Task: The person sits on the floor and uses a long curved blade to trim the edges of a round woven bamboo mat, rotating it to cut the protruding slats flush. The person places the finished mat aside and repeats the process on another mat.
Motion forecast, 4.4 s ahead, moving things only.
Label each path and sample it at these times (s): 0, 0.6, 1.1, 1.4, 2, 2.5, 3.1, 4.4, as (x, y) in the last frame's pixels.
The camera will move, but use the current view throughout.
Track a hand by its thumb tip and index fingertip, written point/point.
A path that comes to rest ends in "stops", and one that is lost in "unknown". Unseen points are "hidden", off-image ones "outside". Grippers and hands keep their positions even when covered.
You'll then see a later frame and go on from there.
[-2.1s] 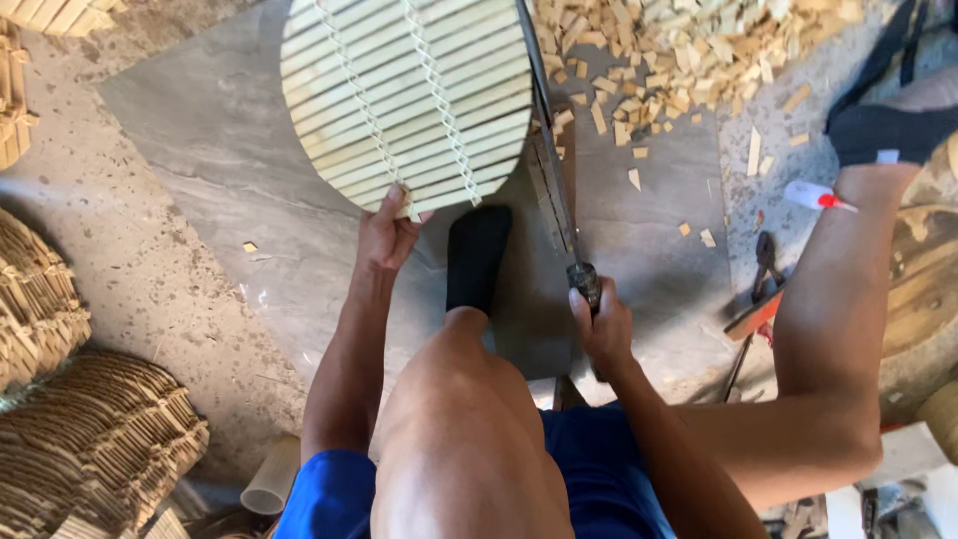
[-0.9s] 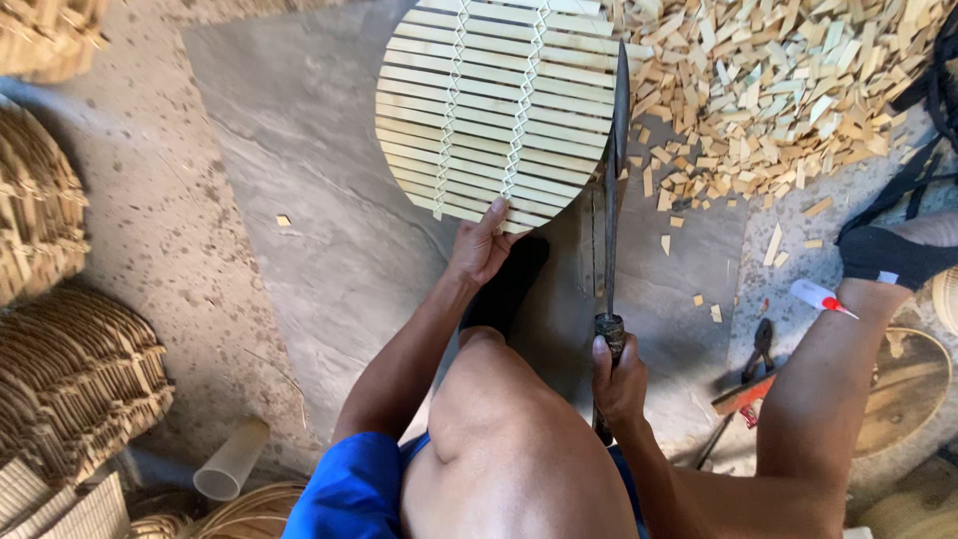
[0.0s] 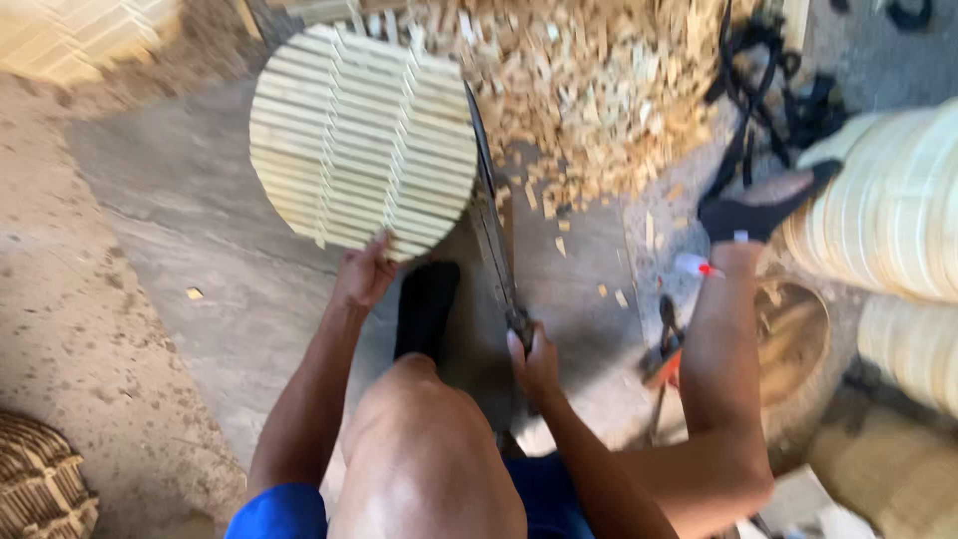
round woven bamboo mat: (364, 142) (378, 143) (379, 168) (377, 167) (380, 169) (377, 167) (369, 162) (373, 152)
left hand: (381, 229)/(389, 216) (378, 220)/(386, 206) (379, 246)/(387, 230) (373, 243)/(381, 229) (373, 240)/(381, 228) (375, 242)/(380, 229) (371, 244)/(380, 231) (355, 233)/(361, 209)
right hand: (514, 331)/(524, 324) (523, 340)/(534, 337) (524, 348)/(536, 348) (522, 350)/(535, 352) (522, 348)/(532, 352) (523, 348)/(534, 350) (520, 341)/(531, 342) (519, 337)/(528, 334)

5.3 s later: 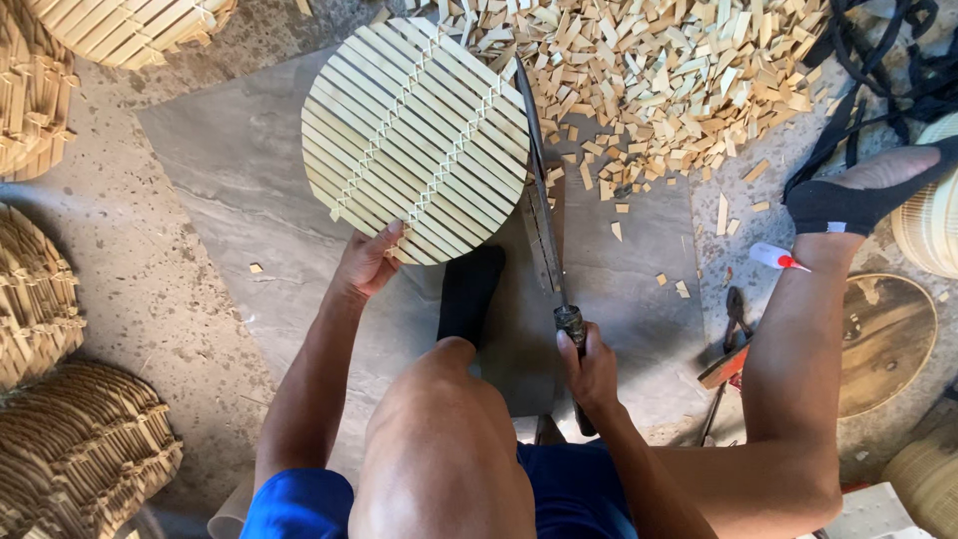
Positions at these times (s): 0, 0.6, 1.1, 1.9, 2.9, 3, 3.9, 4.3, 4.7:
round woven bamboo mat: (415, 141) (412, 139) (413, 139) (415, 136) (207, 44) (175, 5) outside outside outside
long curved cutting blade: (551, 240) (553, 234) (552, 231) (552, 236) (562, 258) (560, 259) (557, 285) (553, 280) (548, 294)
left hand: (397, 225)/(403, 200) (397, 225)/(400, 200) (399, 224)/(401, 200) (380, 217)/(386, 189) (263, 138)/(266, 112) (247, 97)/(249, 75) (170, 34)/(186, 50) (168, 22)/(159, 34) outside
right hand: (563, 334)/(573, 329) (563, 335)/(574, 330) (563, 330)/(574, 326) (563, 329)/(573, 325) (559, 331)/(569, 323) (559, 330)/(569, 321) (559, 349)/(576, 336) (558, 349)/(573, 339) (540, 351)/(554, 340)

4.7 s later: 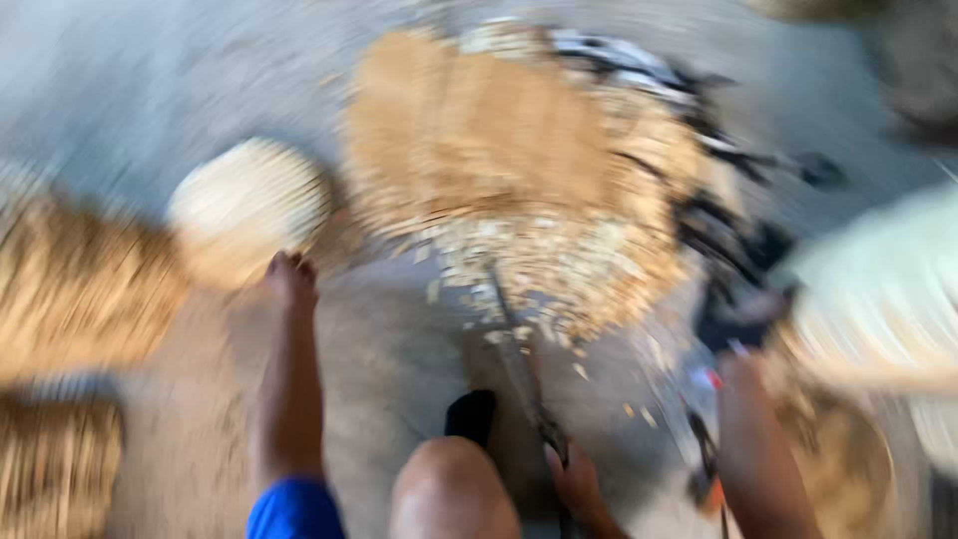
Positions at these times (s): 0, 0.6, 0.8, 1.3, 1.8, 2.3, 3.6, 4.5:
round woven bamboo mat: (247, 211) (270, 303) stops
bamboo slat mat with jagged edges: (527, 135) (527, 135) (527, 135) (527, 135) (527, 135) (527, 135) (554, 142) (561, 409)
long curved cutting blade: (530, 382) (561, 451) (571, 475) (569, 485) stops
small white glue bottle with red cap: (707, 377) (707, 377) (707, 377) (722, 392) (792, 410) hidden outside outside
left hand: (286, 244)/(286, 244) (625, 383)/(625, 365) (607, 433)/(605, 414) (576, 463)/(565, 452) (543, 445)/(531, 440) (502, 411)/(492, 396) (558, 215)/(553, 223) (456, 462)/(465, 467)
right hand: (547, 446)/(560, 437) (554, 471)/(565, 457) (565, 461)/(569, 454) (685, 386)/(720, 376) (786, 410)/(771, 405) outside (727, 483)/(727, 467) (643, 436)/(629, 425)

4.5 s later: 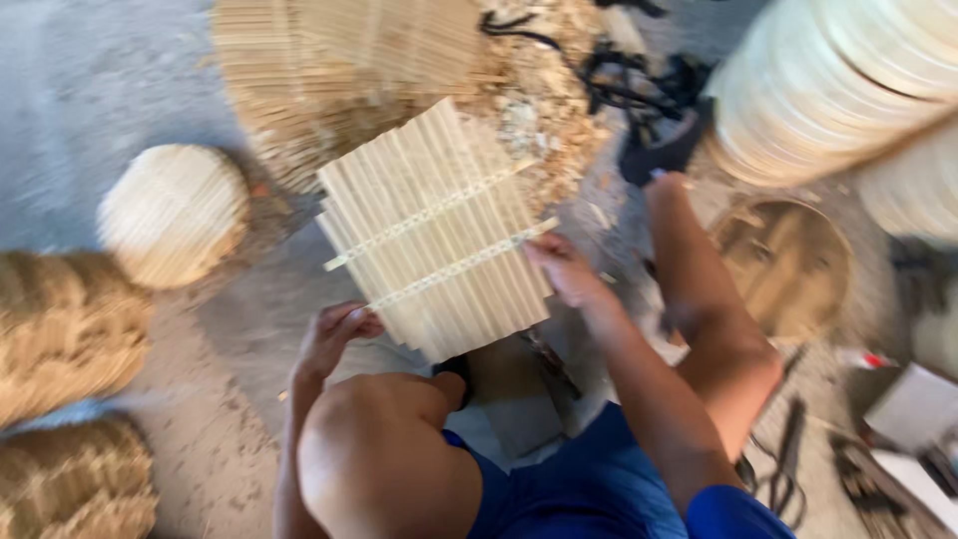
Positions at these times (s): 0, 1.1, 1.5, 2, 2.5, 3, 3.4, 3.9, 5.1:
bamboo slat mat with jagged edges: (437, 234) (400, 212) (306, 230) (295, 215) (299, 212) (298, 216) (299, 223) (318, 235) (305, 218)
long curved cutting blade: (549, 362) (549, 362) (549, 362) (457, 253) (450, 248) (447, 244) (451, 246) (448, 252) (456, 249)
left hand: (360, 307)/(375, 314) (411, 359)/(418, 349) (357, 313)/(360, 304) (369, 282)/(369, 273) (377, 283)/(376, 275) (380, 285)/(380, 276) (386, 291)/(385, 282) (381, 304)/(383, 295) (360, 298)/(358, 283)
right hand: (525, 244)/(517, 241) (491, 249)/(491, 260) (461, 267)/(466, 257) (491, 318)/(510, 303) (483, 313)/(506, 299) (476, 311)/(500, 297) (481, 313)/(504, 303) stops

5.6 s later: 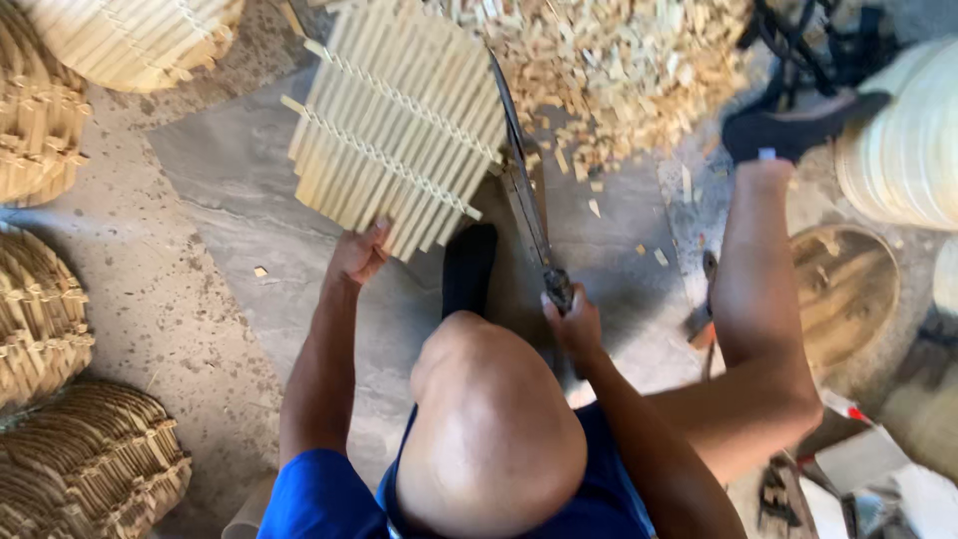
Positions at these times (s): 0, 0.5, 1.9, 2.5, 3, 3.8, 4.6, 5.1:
left hand: (381, 220)/(381, 204) (374, 222)/(378, 200) (406, 204)/(421, 191) (402, 197)/(407, 186) (413, 217)/(414, 205) (406, 216)/(410, 202) (393, 213)/(402, 198) (392, 219)/(395, 202)

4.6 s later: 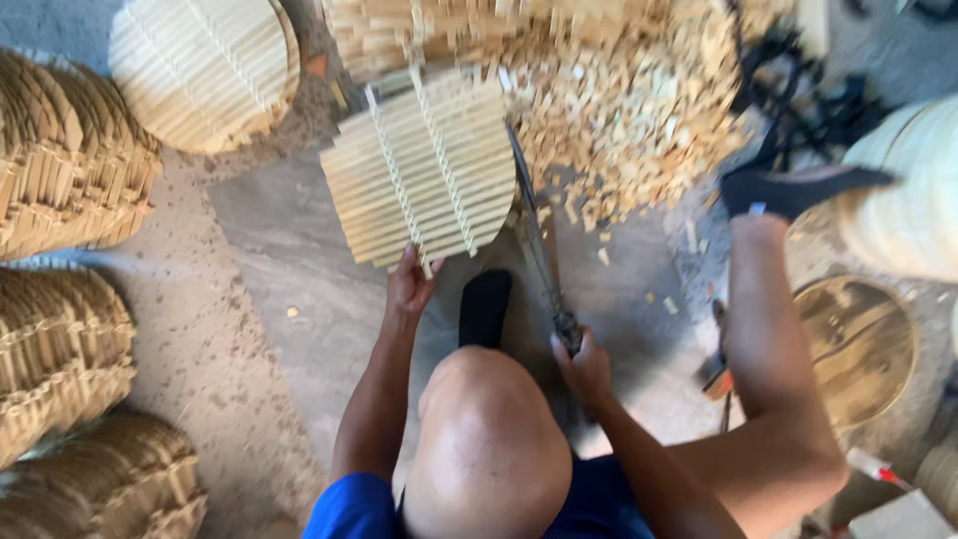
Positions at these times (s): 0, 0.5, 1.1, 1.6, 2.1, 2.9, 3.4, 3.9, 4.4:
bamboo slat mat with jagged edges: (421, 171) (421, 173) (421, 157) (413, 154) (424, 164) (420, 154) (409, 149) (419, 170) (418, 172)
long curved cutting blade: (542, 262) (543, 245) (550, 248) (546, 257) (540, 249) (544, 239) (543, 256) (545, 273) (545, 248)
left hand: (410, 246)/(419, 232) (409, 252)/(413, 236) (398, 236)/(405, 221) (402, 284)/(412, 278) (432, 231)/(437, 222) (424, 228)/(433, 220) (404, 223)/(411, 217) (414, 225)/(418, 211) (411, 236)/(416, 220)

